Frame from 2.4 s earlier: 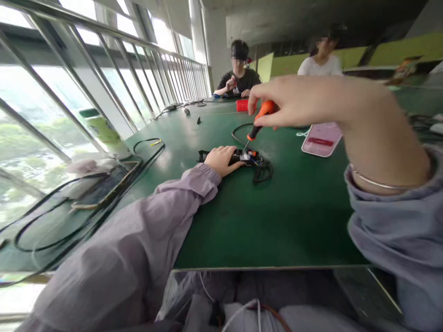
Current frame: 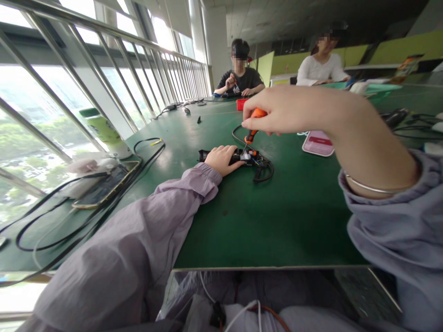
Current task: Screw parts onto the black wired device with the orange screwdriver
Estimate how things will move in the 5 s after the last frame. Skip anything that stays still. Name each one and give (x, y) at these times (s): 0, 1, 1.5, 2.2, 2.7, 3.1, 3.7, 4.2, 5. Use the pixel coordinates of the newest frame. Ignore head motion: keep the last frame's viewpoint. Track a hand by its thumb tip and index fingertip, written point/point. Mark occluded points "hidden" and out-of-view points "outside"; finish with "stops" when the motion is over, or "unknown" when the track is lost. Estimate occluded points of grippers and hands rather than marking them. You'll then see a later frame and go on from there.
orange and black screwdriver: (254, 126) (256, 127) (256, 127) (256, 128) (254, 127) (253, 127) (256, 128) (263, 135) (249, 159)
black wired device: (235, 157) (235, 157) (234, 157) (234, 157) (235, 156) (234, 157) (234, 157) (235, 157) (203, 160)
left hand: (243, 163)/(237, 151) (243, 162)/(237, 151) (243, 162)/(237, 151) (243, 163)/(237, 151) (244, 163)/(237, 151) (243, 162)/(237, 151) (244, 162)/(237, 151) (242, 164)/(237, 151) (211, 168)/(208, 164)
right hand: (249, 128)/(255, 132) (248, 125)/(255, 127) (250, 130)/(252, 129) (250, 131)/(252, 129) (253, 132)/(252, 127) (255, 133)/(252, 128) (253, 133)/(256, 130) (261, 140)/(259, 142) (258, 164)/(247, 160)

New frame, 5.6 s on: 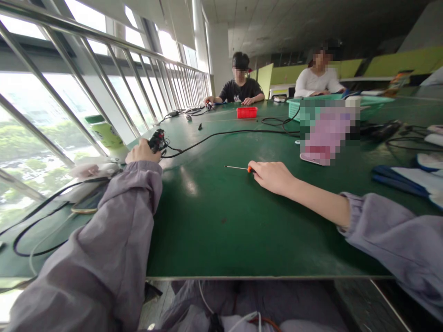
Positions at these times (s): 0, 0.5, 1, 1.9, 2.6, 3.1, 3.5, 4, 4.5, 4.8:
orange and black screwdriver: (251, 170) (251, 170) (264, 147) (262, 159) (262, 159) (257, 160) (252, 163) (253, 165) (256, 158) (255, 157)
black wired device: (154, 144) (159, 148) (244, 157) (233, 156) stops
left hand: (164, 155)/(152, 149) (165, 153)/(154, 145) (244, 167)/(241, 152) unknown
right hand: (255, 173)/(252, 171) (255, 173)/(251, 171) (264, 154)/(260, 149) (264, 163)/(260, 160) (264, 163)/(261, 161) (258, 163)/(257, 160) (251, 167)/(252, 165) (253, 169)/(252, 166) (255, 163)/(255, 161) (254, 162)/(255, 161)

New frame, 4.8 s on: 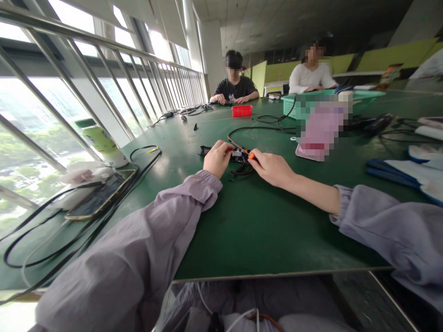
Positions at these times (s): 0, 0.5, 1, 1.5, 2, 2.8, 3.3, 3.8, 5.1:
orange and black screwdriver: (251, 156) (251, 157) (250, 159) (250, 160) (255, 152) (253, 153) (252, 154) (252, 153) (267, 149)
left hand: (229, 152)/(234, 151) (232, 151)/(235, 150) (231, 154)/(237, 153) (226, 169)/(230, 168) (225, 166)/(230, 164) (241, 153)/(241, 153) (239, 155)/(241, 153) (239, 159)/(235, 147) (241, 160)/(234, 152)
right hand: (251, 160)/(251, 159) (250, 162)/(250, 159) (250, 163)/(250, 160) (249, 164)/(250, 162) (253, 156)/(253, 155) (251, 158)/(252, 156) (251, 159)/(252, 158) (253, 158)/(253, 152) (266, 151)/(265, 151)

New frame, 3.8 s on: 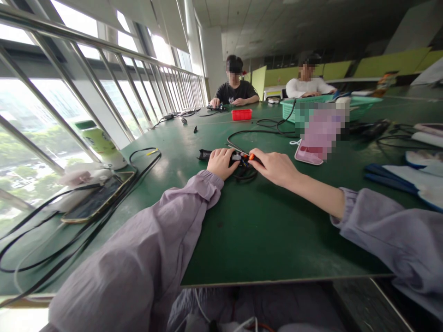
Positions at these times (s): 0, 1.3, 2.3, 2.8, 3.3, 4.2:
orange and black screwdriver: (252, 157) (266, 153) (249, 137) (247, 141) (246, 140) (249, 137)
right hand: (253, 162)/(252, 156) (266, 156)/(264, 155) (241, 128)/(250, 132) (239, 137)/(248, 142) (236, 129)/(246, 138) (244, 134)/(250, 137)

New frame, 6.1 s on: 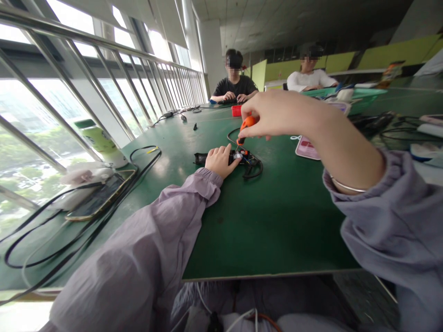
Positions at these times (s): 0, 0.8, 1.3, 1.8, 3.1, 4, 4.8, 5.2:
right hand: (241, 137)/(250, 135) (242, 133)/(245, 131) (242, 135)/(243, 130) (241, 135)/(243, 132) (239, 135)/(242, 135) (242, 134)/(236, 122) (241, 137)/(241, 134) (243, 139)/(240, 134)

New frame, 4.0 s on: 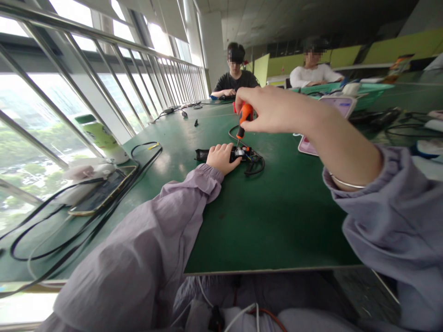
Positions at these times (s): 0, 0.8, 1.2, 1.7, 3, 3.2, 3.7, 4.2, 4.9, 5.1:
right hand: (244, 129)/(237, 117) (243, 132)/(243, 129) (244, 135)/(242, 129) (241, 127)/(241, 121) (241, 128)/(244, 127) (244, 127)/(241, 119) (240, 127)/(242, 126) (240, 130)/(242, 130) (243, 136)/(243, 133) (245, 135)/(241, 127)

